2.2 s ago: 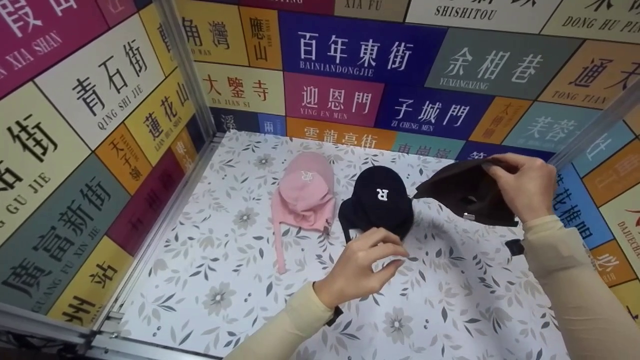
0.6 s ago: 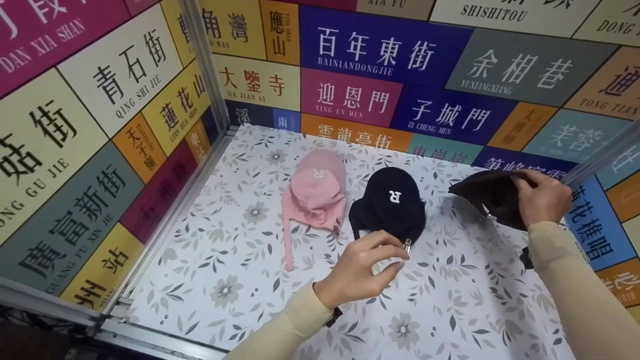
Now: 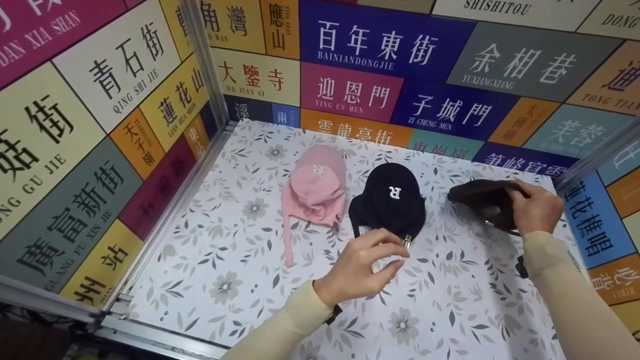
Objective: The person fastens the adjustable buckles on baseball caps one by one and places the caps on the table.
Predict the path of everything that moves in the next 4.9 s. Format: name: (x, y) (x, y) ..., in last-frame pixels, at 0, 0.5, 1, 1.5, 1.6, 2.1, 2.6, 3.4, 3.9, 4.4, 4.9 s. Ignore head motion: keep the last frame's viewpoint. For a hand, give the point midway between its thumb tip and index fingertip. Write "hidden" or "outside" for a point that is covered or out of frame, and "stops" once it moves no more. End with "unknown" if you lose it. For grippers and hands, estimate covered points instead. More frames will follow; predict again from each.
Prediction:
dark brown baseball cap: (491, 203) (477, 202) (473, 201) (474, 199) (474, 199) (473, 199) (479, 201) stops
right hand: (516, 177) (503, 190) (495, 201) (482, 211) (480, 213) (478, 210) (492, 194) (493, 182) (490, 193) (463, 222) (435, 249)

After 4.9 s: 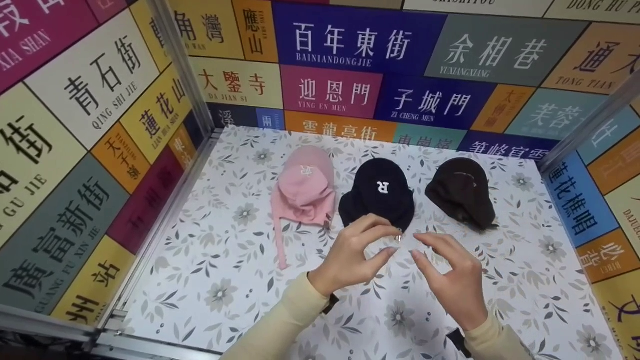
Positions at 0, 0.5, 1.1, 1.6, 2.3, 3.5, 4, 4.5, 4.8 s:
navy baseball cap with white R: (378, 194) (378, 194) (378, 194) (378, 194) (386, 192) (388, 183) (395, 175) (409, 164) (431, 161)
right hand: (421, 239) (437, 206) (408, 163) (379, 179) (380, 198) (396, 181) (410, 162) (422, 151) (439, 151)

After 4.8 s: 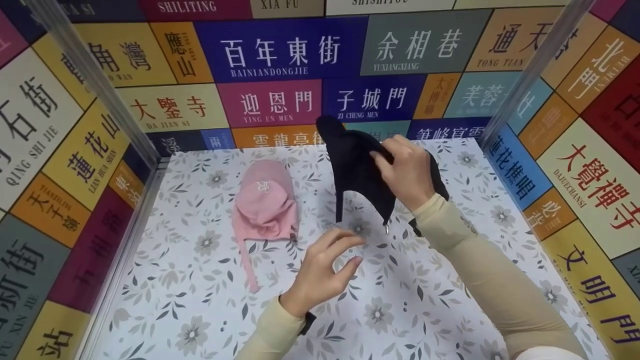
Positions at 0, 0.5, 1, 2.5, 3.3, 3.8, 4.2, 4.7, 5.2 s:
navy baseball cap with white R: (360, 167) (377, 197) (381, 221) (364, 231) (364, 220) (361, 222) (358, 222) (356, 223) (350, 221)
left hand: (369, 244) (365, 241) (358, 235) (365, 229) (359, 215) (355, 220) stops
right hand: (381, 148) (401, 176) (406, 201) (367, 198) (389, 214) (366, 246) (374, 250) (378, 237) (391, 231)

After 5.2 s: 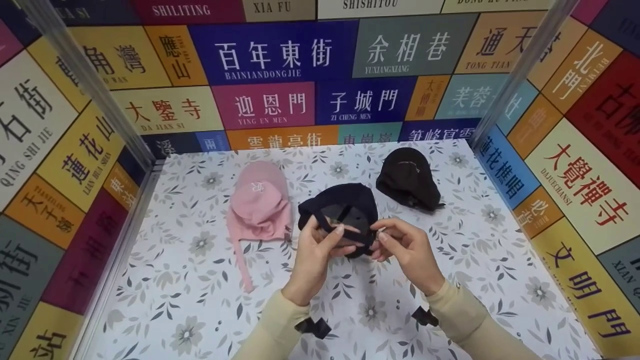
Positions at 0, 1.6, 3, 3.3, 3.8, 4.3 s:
navy baseball cap with white R: (339, 216) (338, 216) (326, 228) stops
left hand: (348, 218) (348, 234) (366, 240) stops

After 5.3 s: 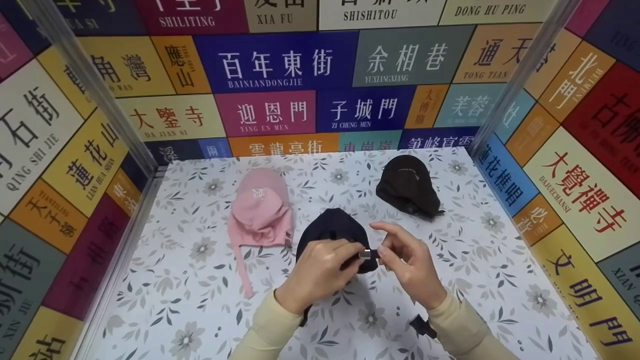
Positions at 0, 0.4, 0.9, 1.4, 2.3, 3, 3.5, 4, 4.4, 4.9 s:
right hand: (382, 233) (375, 234) (370, 235) (373, 234) (376, 238) (370, 256) (373, 256) (376, 258) (382, 257) (383, 257)

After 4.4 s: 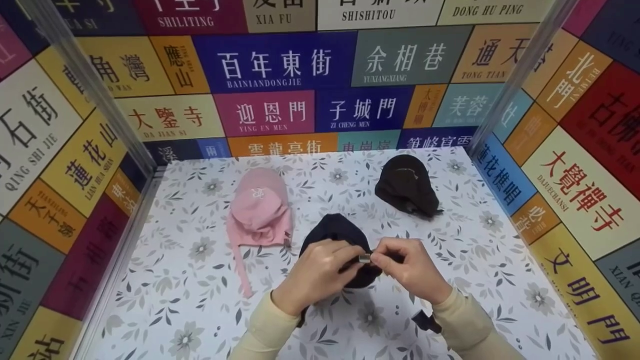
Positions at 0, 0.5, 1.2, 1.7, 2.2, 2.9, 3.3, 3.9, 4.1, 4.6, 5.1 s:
right hand: (381, 256) (382, 255) (371, 255) (372, 257) (375, 258) (365, 257) (364, 260) (369, 257) (369, 257) (365, 258) (362, 255)

